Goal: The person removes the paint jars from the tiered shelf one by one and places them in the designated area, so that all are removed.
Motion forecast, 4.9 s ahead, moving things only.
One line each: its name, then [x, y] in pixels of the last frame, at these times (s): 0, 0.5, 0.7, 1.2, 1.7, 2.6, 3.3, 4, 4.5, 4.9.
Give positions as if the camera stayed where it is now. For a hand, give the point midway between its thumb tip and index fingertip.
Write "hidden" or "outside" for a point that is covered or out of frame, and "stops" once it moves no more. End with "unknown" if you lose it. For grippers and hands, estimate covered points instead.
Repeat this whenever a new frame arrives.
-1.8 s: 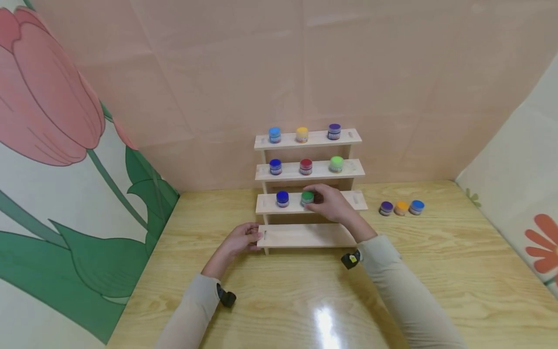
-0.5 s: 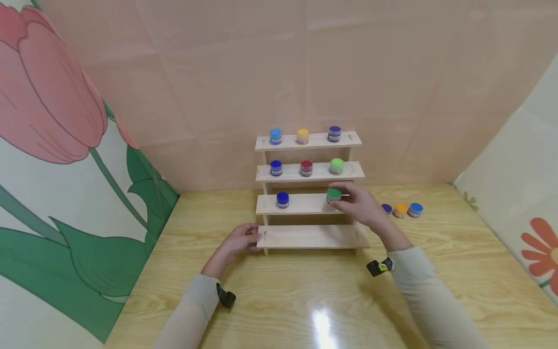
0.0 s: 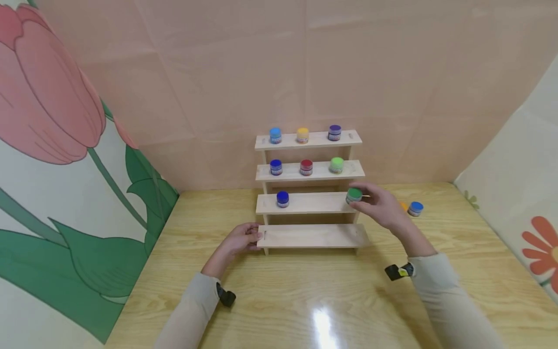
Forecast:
dark green paint jar: [354, 197] [377, 199] [385, 204] [393, 212] [394, 218] [392, 223] stops
right hand: [361, 195] [384, 197] [393, 200] [402, 209] [402, 216] [398, 221] [397, 223] [403, 216] [392, 204] [377, 199]

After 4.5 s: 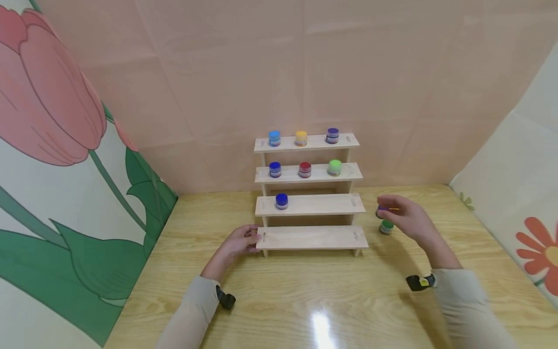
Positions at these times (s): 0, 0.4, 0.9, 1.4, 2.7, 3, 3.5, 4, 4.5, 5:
dark blue paint jar: [282, 201] [282, 201] [282, 201] [282, 201] [282, 201] [281, 201] [281, 201] [282, 199] [295, 199] [319, 198]
right hand: [389, 205] [375, 201] [353, 201] [334, 198] [297, 197] [294, 198] [290, 199] [290, 199] [303, 199] [327, 197]

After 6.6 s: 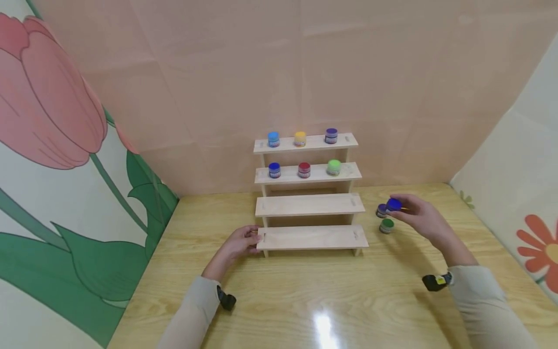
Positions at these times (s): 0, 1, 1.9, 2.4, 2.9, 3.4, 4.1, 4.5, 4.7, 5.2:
dark blue paint jar: [393, 207] [405, 218] [402, 223] stops
right hand: [402, 204] [413, 216] [409, 222] [409, 213] [388, 189] [369, 174] [349, 166] [344, 165] stops

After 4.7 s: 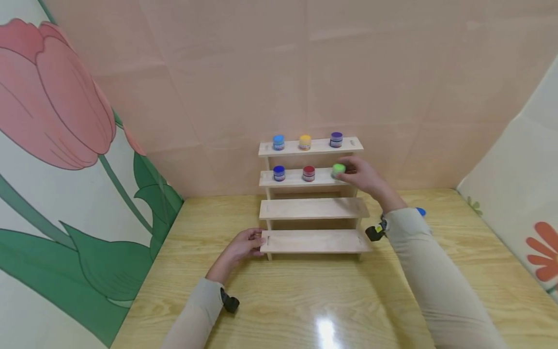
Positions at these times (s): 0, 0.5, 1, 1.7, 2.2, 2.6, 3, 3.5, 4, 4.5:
light green paint jar: [338, 171] [338, 171] [348, 171] [383, 182] [401, 193] [412, 203] [420, 213] [423, 223] [423, 228] [423, 229]
right hand: [347, 169] [347, 170] [356, 170] [390, 179] [410, 191] [421, 200] [428, 210] [430, 220] [430, 226] [431, 225]

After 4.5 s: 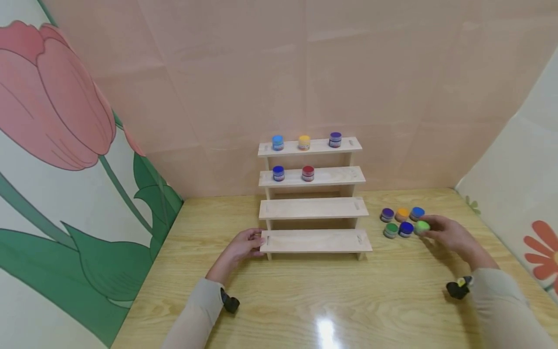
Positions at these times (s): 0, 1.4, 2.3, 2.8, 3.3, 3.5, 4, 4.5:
right hand: [430, 224] [378, 177] [349, 172] [336, 170] [325, 169] [321, 170] [316, 172] [323, 172]

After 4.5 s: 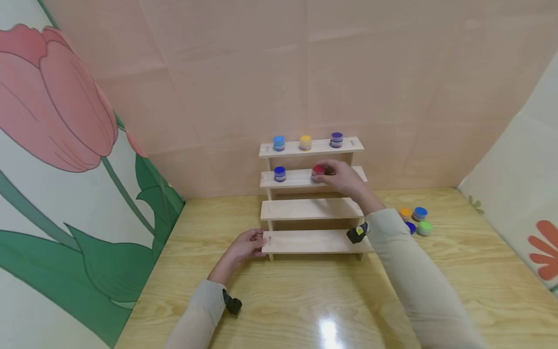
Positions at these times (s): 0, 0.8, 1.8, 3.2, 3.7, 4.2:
red paint jar: [317, 173] [358, 184] [392, 210] [404, 246] [401, 249] [398, 248]
right hand: [325, 172] [365, 183] [400, 208] [410, 246] [408, 249] [406, 248]

